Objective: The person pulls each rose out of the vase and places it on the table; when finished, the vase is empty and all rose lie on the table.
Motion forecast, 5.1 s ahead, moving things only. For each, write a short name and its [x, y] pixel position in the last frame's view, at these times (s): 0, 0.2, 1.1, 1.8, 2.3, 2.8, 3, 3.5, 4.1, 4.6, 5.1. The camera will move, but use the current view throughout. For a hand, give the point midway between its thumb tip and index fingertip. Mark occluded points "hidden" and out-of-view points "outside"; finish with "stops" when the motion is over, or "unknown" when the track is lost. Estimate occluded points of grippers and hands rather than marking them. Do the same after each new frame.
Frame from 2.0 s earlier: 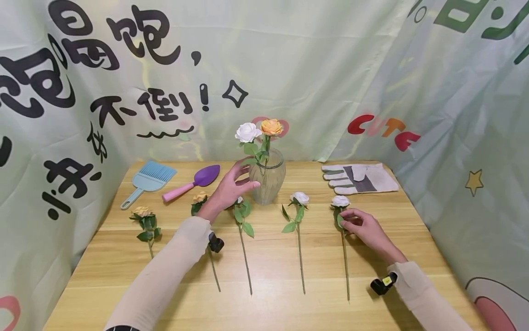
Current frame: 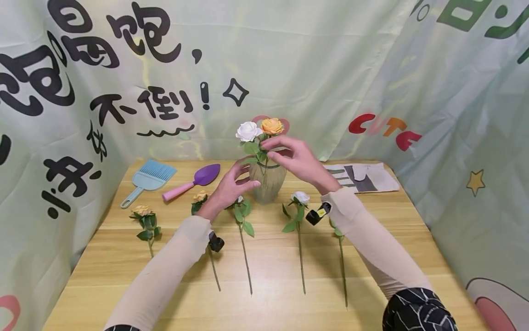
white rose: [258, 159] [258, 159] [267, 147] [353, 102] [398, 158] [395, 218] [388, 229] [373, 236] stops
right hand: [269, 151] [259, 155] [273, 135] [367, 88] [410, 144] [400, 201] [392, 213] [377, 219] [388, 204] [367, 159] [298, 149]

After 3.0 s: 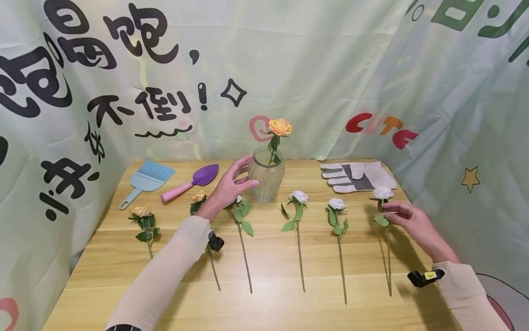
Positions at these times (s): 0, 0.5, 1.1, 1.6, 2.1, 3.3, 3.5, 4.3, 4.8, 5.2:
white rose: [386, 227] [371, 234] stops
orange rose: [273, 155] [273, 155] [273, 155] [273, 155] [273, 155] [325, 115] [370, 100] [451, 167] [414, 221] [406, 230]
right hand: [389, 212] [374, 218] [386, 202] [364, 158] [296, 148] [336, 101] [383, 84] [460, 160] [417, 207] [407, 216]

